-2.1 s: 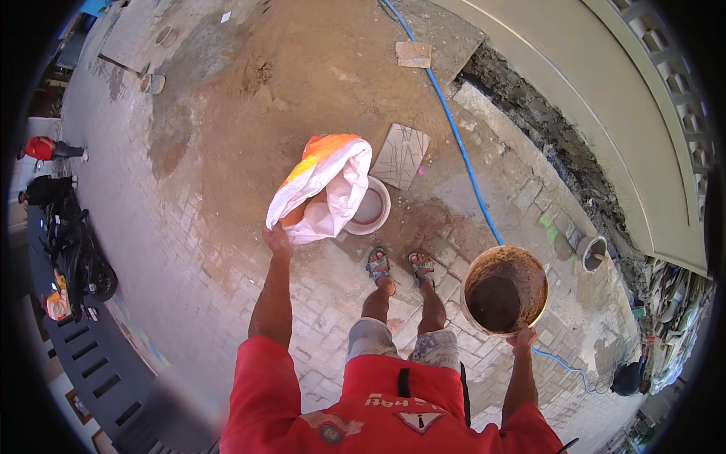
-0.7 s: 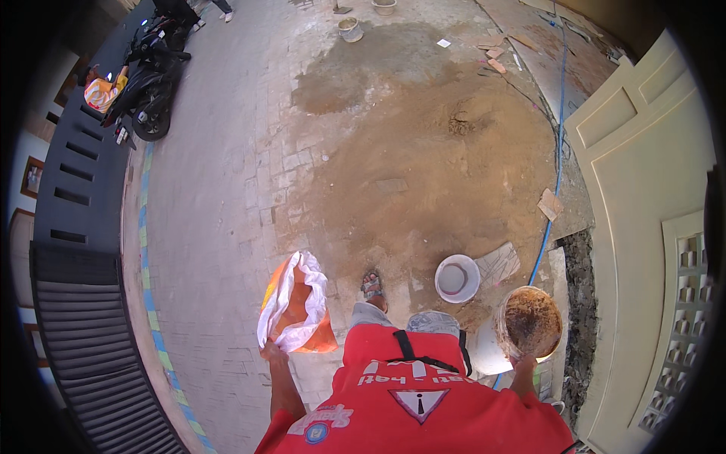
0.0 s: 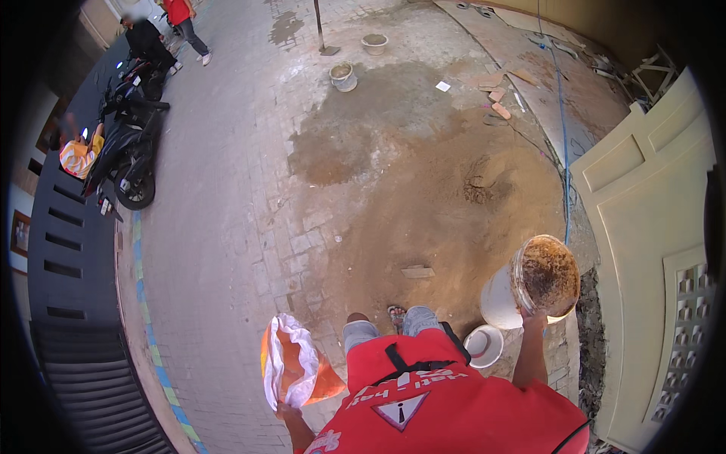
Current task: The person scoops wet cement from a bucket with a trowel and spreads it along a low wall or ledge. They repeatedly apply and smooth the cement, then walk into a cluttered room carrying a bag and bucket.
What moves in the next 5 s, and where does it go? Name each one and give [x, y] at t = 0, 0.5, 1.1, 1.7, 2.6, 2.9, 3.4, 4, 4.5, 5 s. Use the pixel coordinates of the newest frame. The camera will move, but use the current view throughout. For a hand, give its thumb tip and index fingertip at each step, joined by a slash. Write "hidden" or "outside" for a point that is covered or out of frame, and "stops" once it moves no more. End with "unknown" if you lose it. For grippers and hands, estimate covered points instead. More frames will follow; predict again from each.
orange and white woven sack: [296, 364] [257, 283] [276, 155] [360, 44] [470, 8] [498, 11] [537, 17] [584, 40] [621, 64] [656, 78]
cement-stained white bucket: [533, 283] [485, 217] [442, 199] [462, 139] [522, 105] [542, 86] [533, 91] [582, 107] [607, 118] [616, 128]
left hand: [277, 401]/[278, 402] [240, 288]/[241, 292] [246, 155]/[246, 159] [331, 40]/[330, 42] outside outside outside/[523, 2] [575, 22]/[573, 23] [615, 46]/[613, 45] [654, 52]/[653, 54]
right hand: [540, 305]/[536, 305] [498, 245]/[497, 246] [447, 203]/[442, 214] [462, 148]/[457, 154] [515, 101]/[508, 108] [534, 79]/[527, 85] [528, 83]/[523, 87] [578, 98]/[573, 100] [601, 105]/[598, 106] [613, 117]/[609, 117]

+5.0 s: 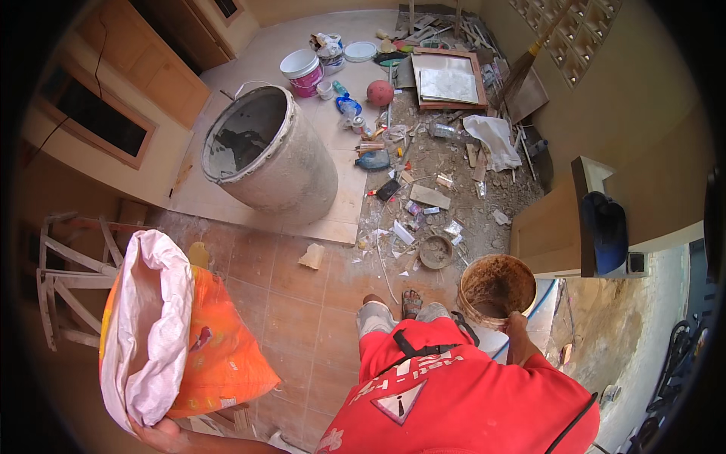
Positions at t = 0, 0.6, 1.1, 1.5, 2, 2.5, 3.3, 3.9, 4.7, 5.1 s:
orange and white woven sack: [176, 335] [153, 192] [162, 113] [195, 47] [244, 23] outside [306, 2] [285, 28] [291, 13] outside
cement-stained white bucket: [496, 294] [491, 258] [489, 217] [505, 143] [496, 96] [469, 62] [387, 16] [414, 15] [423, 23] [428, 27]
right hand: [512, 312]/[509, 316] [498, 278]/[497, 283] [495, 219]/[494, 225] [517, 142]/[515, 145] [503, 88]/[503, 93] [463, 37]/[464, 43] [393, 9]/[395, 12] [401, 18]/[405, 18] [351, 12]/[353, 15] [355, 11]/[359, 14]

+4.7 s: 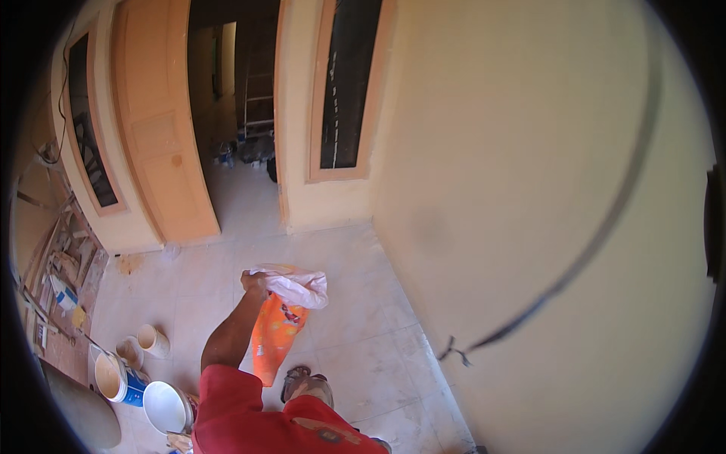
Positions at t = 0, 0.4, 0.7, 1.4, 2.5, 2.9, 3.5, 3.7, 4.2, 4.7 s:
orange and white woven sack: [284, 312] [283, 266] [296, 245] [330, 195] hidden hidden hidden hidden [176, 243] [176, 243]
left hand: [258, 272]/[255, 271] [272, 296]/[267, 296] [292, 273]/[286, 273] [341, 256]/[338, 259] [260, 359]/[264, 359] [256, 337]/[258, 338] [144, 354]/[147, 357] [149, 352]/[152, 355] [135, 320]/[137, 322] [109, 336]/[111, 336]
right hand: [390, 411]/[397, 406] [392, 421]/[399, 420] [380, 424]/[386, 424] [453, 352]/[451, 349] [230, 236]/[230, 239] [166, 225]/[163, 228] [124, 226]/[126, 231] [133, 245]/[135, 249] [99, 257]/[98, 261] [98, 265]/[101, 266]

